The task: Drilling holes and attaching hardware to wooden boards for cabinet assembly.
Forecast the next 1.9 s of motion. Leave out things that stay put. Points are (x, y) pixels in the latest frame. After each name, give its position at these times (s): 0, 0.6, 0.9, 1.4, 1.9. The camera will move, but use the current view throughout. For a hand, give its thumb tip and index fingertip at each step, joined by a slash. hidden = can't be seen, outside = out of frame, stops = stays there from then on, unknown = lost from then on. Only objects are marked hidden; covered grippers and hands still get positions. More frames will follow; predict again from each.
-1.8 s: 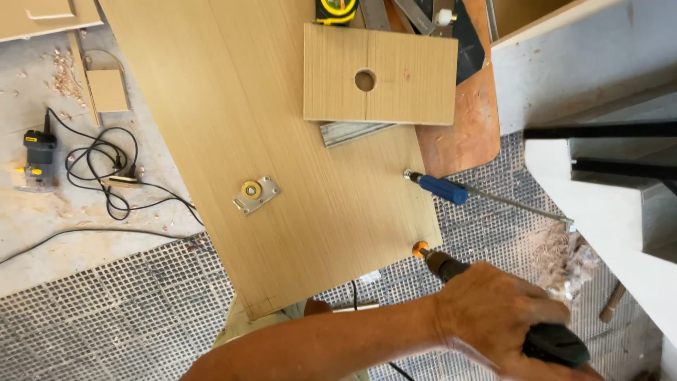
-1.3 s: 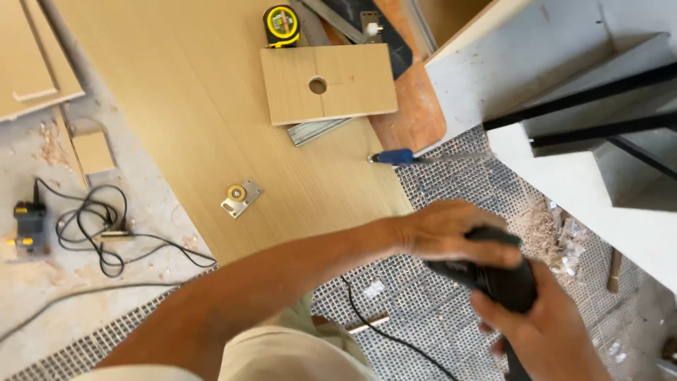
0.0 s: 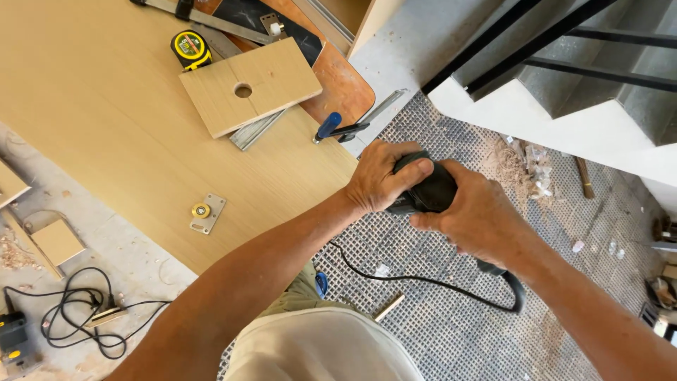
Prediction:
left hand: (430, 165)/(412, 175) (423, 163)/(403, 173) (421, 163)/(401, 174) (417, 163)/(397, 175) (446, 176)/(427, 182)
right hand: (407, 221)/(425, 182) (399, 222)/(421, 188) (398, 219)/(418, 183) (397, 219)/(416, 184) (423, 235)/(439, 198)

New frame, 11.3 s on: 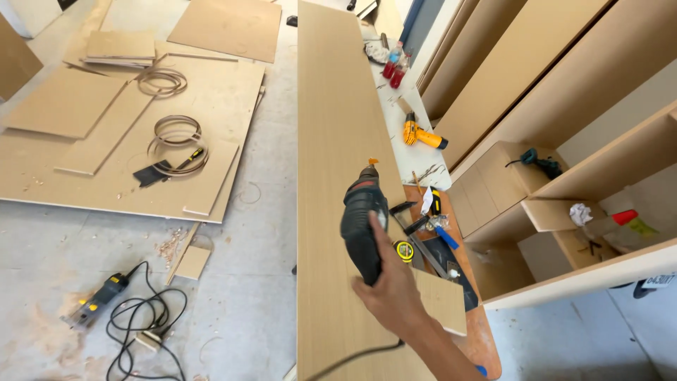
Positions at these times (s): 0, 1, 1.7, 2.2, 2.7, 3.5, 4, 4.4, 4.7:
dark corded power drill: (365, 217) (372, 186) (353, 198) stops
wooden template board with hole: (436, 302) (436, 302) (436, 302) (396, 303) (393, 334) outside outside stops
left hand: (197, 372)/(191, 367) (259, 359)/(237, 341) (239, 374)/(222, 352) outside outside outside outside outside outside
right hand: (355, 277)/(374, 209) (354, 224)/(355, 185) (406, 308)/(395, 264) (425, 332)/(391, 278) (440, 365)/(390, 305) outside outside outside outside

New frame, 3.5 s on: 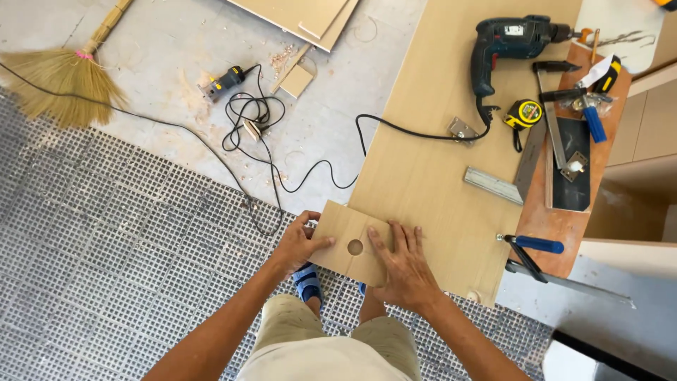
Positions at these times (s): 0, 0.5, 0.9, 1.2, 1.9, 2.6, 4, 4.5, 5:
wooden template board with hole: (362, 246) (363, 251) (363, 253) (363, 253) (362, 254) (361, 255) (354, 284) stops
right hand: (373, 289)/(371, 226) (398, 260)/(417, 236) (399, 261)/(412, 238) (400, 261)/(412, 238) (399, 262)/(412, 240) (399, 262)/(411, 239) (583, 102)/(590, 69) unknown

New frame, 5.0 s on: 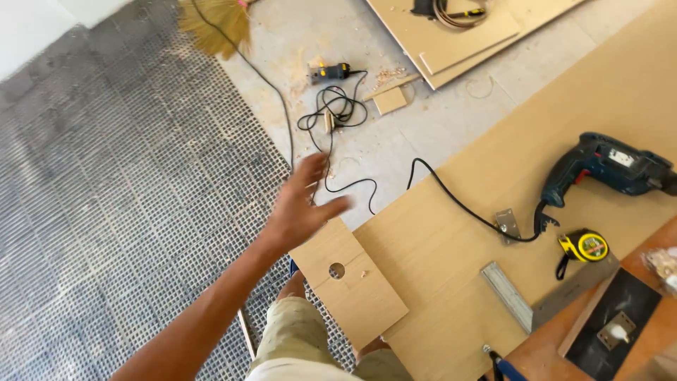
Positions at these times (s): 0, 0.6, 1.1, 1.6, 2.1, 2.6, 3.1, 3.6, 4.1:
wooden template board with hole: (348, 282) (348, 282) (348, 282) (348, 282) (348, 282) (347, 297) (354, 293) (351, 287) (352, 281)
blue-handled bar clamp: hidden (387, 209) (379, 206) (379, 212) (377, 224) stops
left hand: (350, 204)/(325, 154) (369, 190)/(379, 172) (365, 208)/(372, 194) (359, 219)/(366, 205) (353, 211)/(358, 231) (344, 238)/(363, 222) (351, 238)/(376, 221) (355, 243)/(374, 222) (357, 240)/(377, 221)
right hand: (627, 260)/(612, 266) (358, 239)/(359, 245) (351, 230)/(353, 238) (341, 235)/(344, 244) (344, 247)/(349, 257) (340, 228)/(359, 259) (360, 234)/(365, 248) (363, 222)/(368, 252) (372, 275)/(371, 260)

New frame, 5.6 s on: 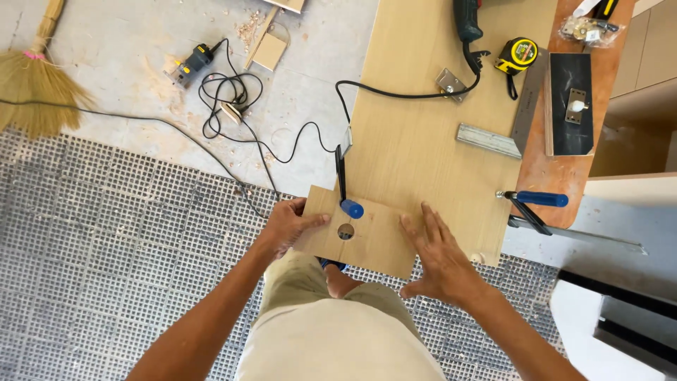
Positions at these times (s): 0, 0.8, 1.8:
right hand: (403, 299)/(400, 213) (408, 286)/(401, 213) (408, 285)/(400, 213)

